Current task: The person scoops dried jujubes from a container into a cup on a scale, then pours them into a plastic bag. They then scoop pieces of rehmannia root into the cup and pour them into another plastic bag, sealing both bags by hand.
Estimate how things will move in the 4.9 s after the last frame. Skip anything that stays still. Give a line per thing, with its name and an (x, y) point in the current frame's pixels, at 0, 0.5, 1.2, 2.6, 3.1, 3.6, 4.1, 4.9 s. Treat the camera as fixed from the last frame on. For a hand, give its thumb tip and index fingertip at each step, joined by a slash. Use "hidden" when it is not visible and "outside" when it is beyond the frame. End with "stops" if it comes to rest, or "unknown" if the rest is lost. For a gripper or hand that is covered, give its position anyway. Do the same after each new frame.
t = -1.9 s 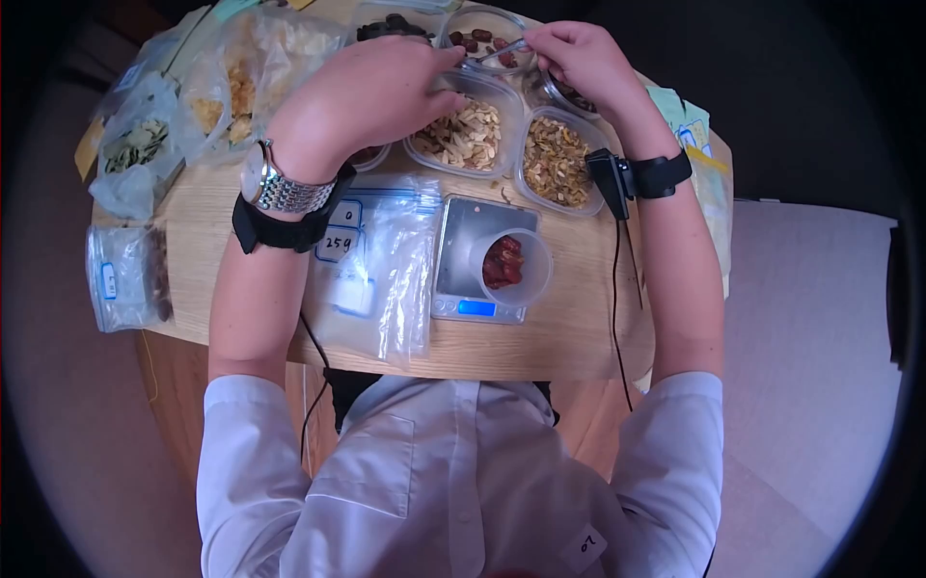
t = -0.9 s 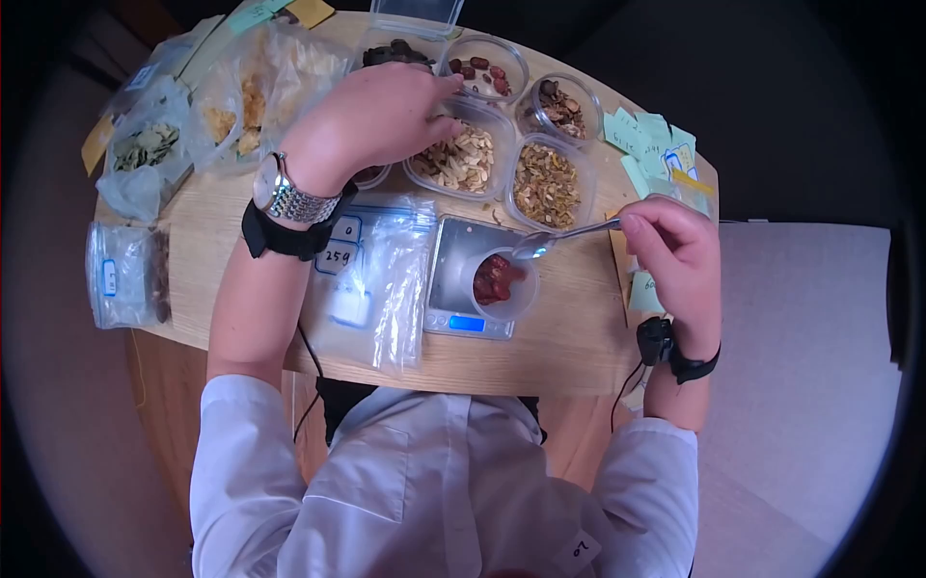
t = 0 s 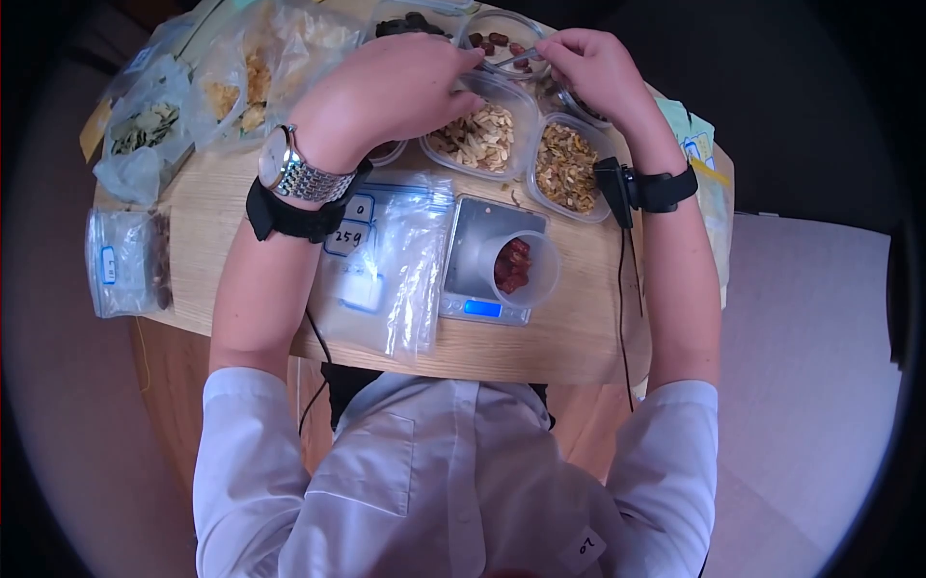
metal spoon: (514, 58) (535, 45) (623, 174) (523, 51) (553, 49) (594, 208) (594, 109) (586, 107)
right hand: (536, 49)/(538, 54) (573, 37)/(563, 50) (685, 166)/(670, 173) (553, 40)/(545, 54) (592, 42)/(582, 55) (651, 194)/(641, 196) (659, 115)/(647, 113) (647, 111)/(635, 111)

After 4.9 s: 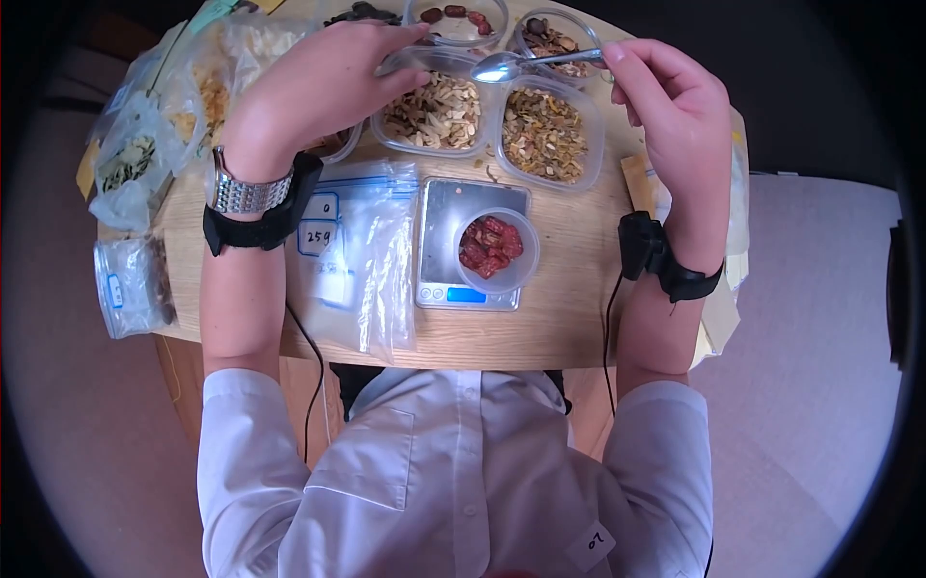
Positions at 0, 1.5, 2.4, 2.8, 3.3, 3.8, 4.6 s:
zip bag labelled 25g: (356, 257) (356, 257) (329, 253) (278, 326) (374, 413) (363, 401) (374, 434)
left hand: (417, 73)/(427, 26) outside (269, 240)/(260, 238) (212, 328)/(225, 316) (335, 414)/(332, 403) (390, 450)/(383, 442) (341, 472)/(323, 475)
right hand: (610, 52)/(600, 56) (463, 5)/(466, 24) (600, 272)/(587, 268) (594, 321)/(585, 311) (450, 412)/(445, 392) (395, 459)/(400, 445) (426, 450)/(435, 450)

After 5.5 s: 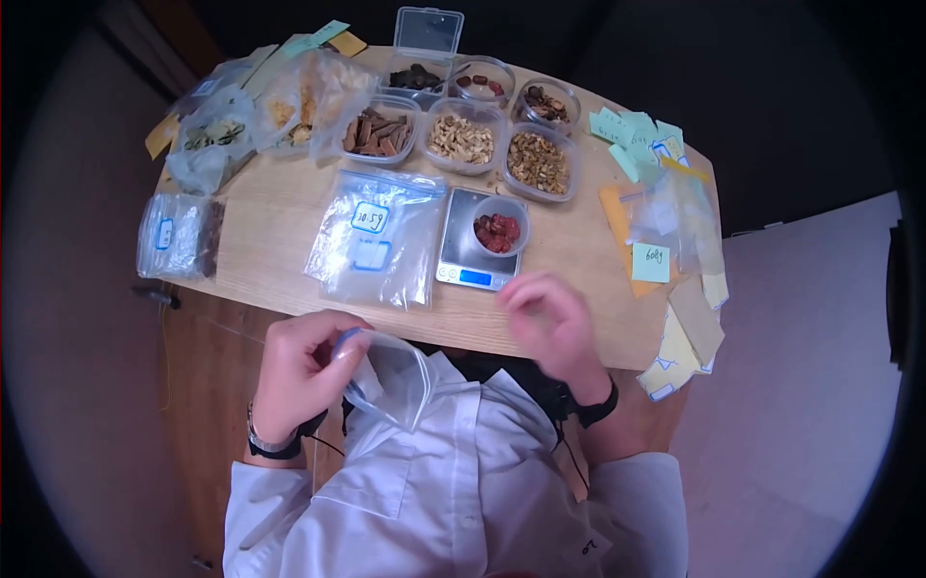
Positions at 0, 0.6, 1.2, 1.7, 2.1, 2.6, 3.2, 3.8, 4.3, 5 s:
small clear plastic cup: (501, 227) (502, 224) (413, 291) (401, 315) (517, 207) (495, 219) stops
zip bag labelled 25g: (388, 376) (391, 334) (382, 329) (368, 336) (360, 363) (345, 407) (395, 406) (354, 358) (354, 351) (368, 359)
portion of dried red jujubes: (498, 231) (499, 228) (376, 318) (362, 324) (349, 360) (356, 405) (438, 415) hidden hidden hidden
left hand: (360, 338)/(362, 331) (367, 292)/(362, 287) (361, 284)/(359, 276) (354, 280)/(353, 277) (337, 316)/(341, 313) (317, 363)/(322, 354) (328, 411)/(310, 361) (293, 347)/(299, 343) (285, 350)/(293, 347) (318, 364)/(316, 361)
right hand: (500, 322)/(509, 294) (485, 260)/(509, 195) (438, 319)/(372, 284) (418, 315)/(361, 306) (502, 241)/(523, 174) (510, 282)/(536, 199) (467, 390)/(449, 378) (426, 308)/(423, 296) (434, 318)/(432, 307) (426, 342)/(425, 332)

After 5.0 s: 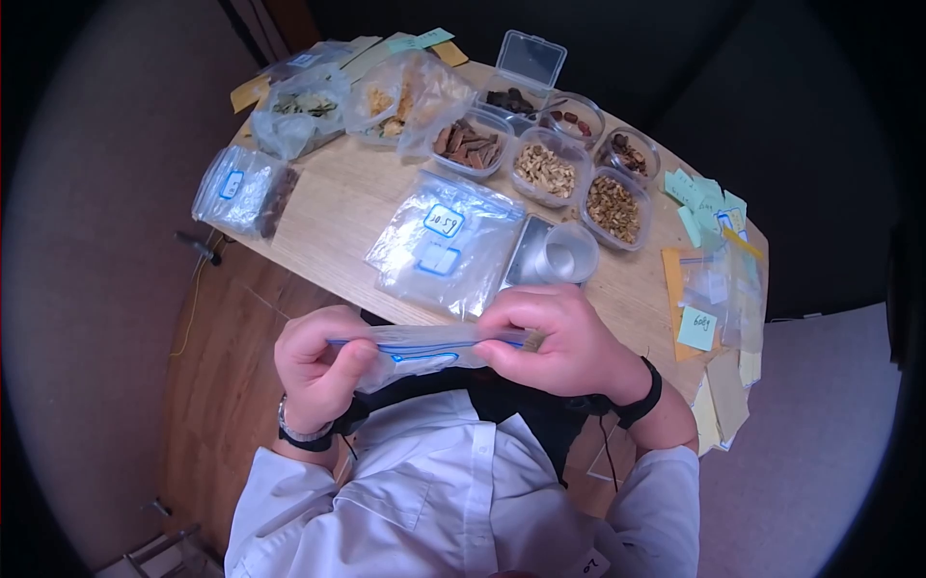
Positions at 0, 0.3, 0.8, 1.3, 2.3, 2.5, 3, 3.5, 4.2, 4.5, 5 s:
zip bag labelled 25g: (422, 354) (426, 358) (434, 363) (435, 363) (452, 366) (452, 365) (448, 364) (451, 364) (461, 365) (461, 379) (437, 382)
left hand: (372, 344)/(368, 342) (380, 346)/(375, 344) (399, 354)/(392, 350) (410, 355)/(405, 351) (441, 359)/(439, 354) (437, 351)/(434, 351) (430, 352)/(424, 351) (438, 356)/(433, 354) (449, 374)/(452, 366) (456, 379)/(458, 370) (439, 384)/(437, 376)
right hand: (486, 351)/(487, 340) (483, 355)/(486, 346) (477, 361)/(480, 351) (473, 363)/(475, 354) (470, 360)/(472, 354) (475, 358)/(475, 354) (469, 360)/(470, 353) (467, 362)/(468, 355) (466, 363)/(469, 354) (462, 366)/(465, 357) (457, 384)/(456, 372)

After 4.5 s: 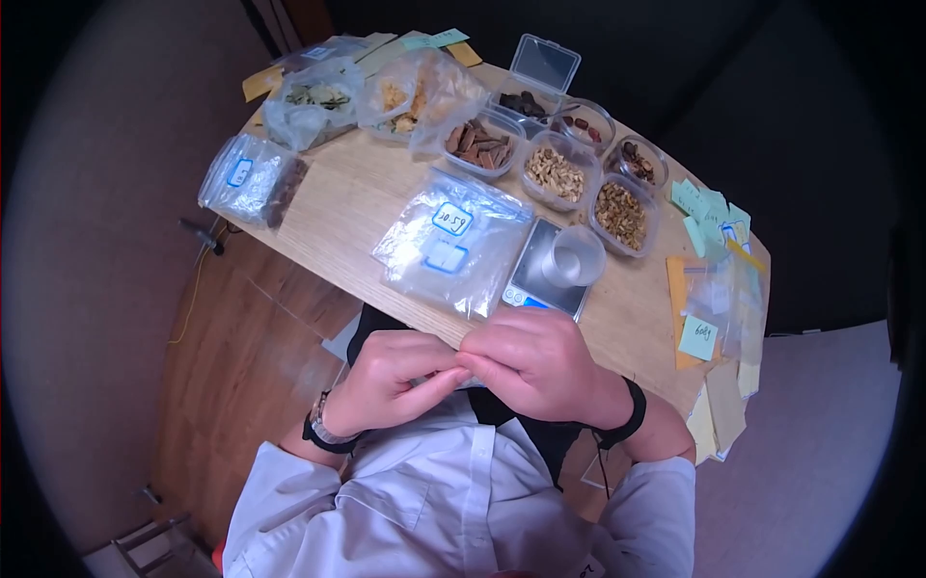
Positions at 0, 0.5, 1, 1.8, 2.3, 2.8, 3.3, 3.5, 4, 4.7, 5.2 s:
zip bag labelled 25g: (466, 376) (439, 378) (402, 401) (427, 391) (462, 383) (418, 423) (373, 406) (310, 353) (282, 191) (276, 184) (265, 179)
left hand: (461, 376)/(463, 367) (443, 380)/(441, 372) (363, 400)/(350, 396) (375, 401)/(368, 392) (449, 414)/(440, 401) (344, 429)/(325, 419) (348, 404)/(345, 390) (273, 353)/(271, 345) (253, 159)/(256, 166) (241, 161)/(234, 152) (297, 182)/(291, 157)
right hand: (468, 363)/(471, 354) (462, 381)/(462, 368) (483, 403)/(491, 390) (490, 399)/(484, 339) (490, 411)/(500, 403) (482, 419)/(493, 412) (406, 409)/(410, 391) (406, 395)/(414, 389) (417, 408)/(427, 402) (418, 407)/(429, 399) (421, 406)/(434, 400)

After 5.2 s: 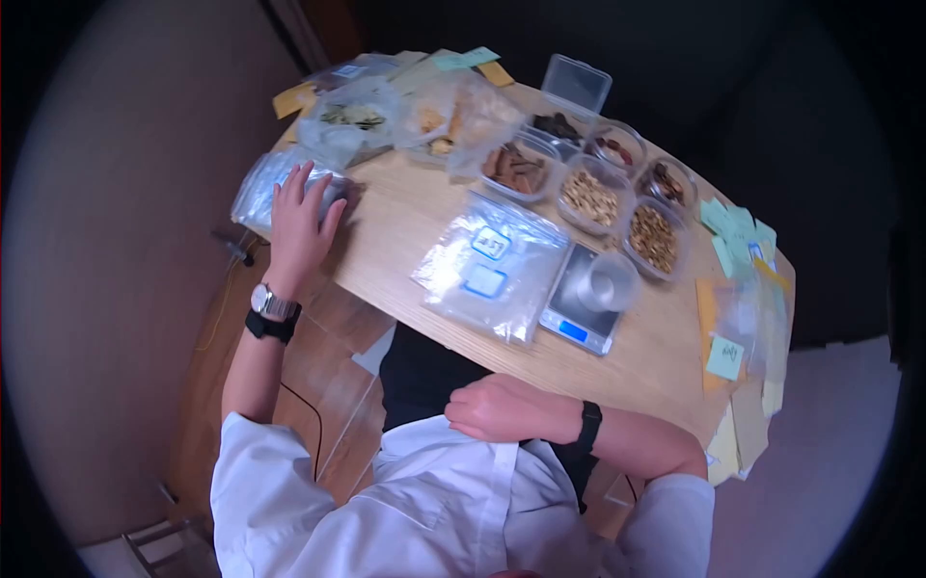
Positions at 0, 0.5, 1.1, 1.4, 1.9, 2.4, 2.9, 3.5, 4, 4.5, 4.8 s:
metal spoon: hidden hidden hidden hidden hidden hidden hidden hidden hidden (575, 134) (563, 117)
left hand: (335, 203)/(329, 178) (406, 233)/(410, 224) (412, 238)/(415, 232) (412, 238)/(414, 231) (412, 237)/(414, 230) (409, 235)/(412, 232) (418, 220)/(420, 214) (554, 95)/(549, 84) (530, 123)/(522, 110) (527, 126)/(530, 123) (525, 124)/(524, 124)
right hand: (457, 425)/(470, 419) (462, 426)/(462, 419) (607, 354)/(607, 350) (604, 354)/(604, 350) (647, 348)/(640, 345) (636, 351)/(634, 348) (641, 348)/(636, 345) (690, 321)/(679, 325) (611, 125)/(626, 139) (601, 116)/(615, 128) (573, 103)/(581, 113)

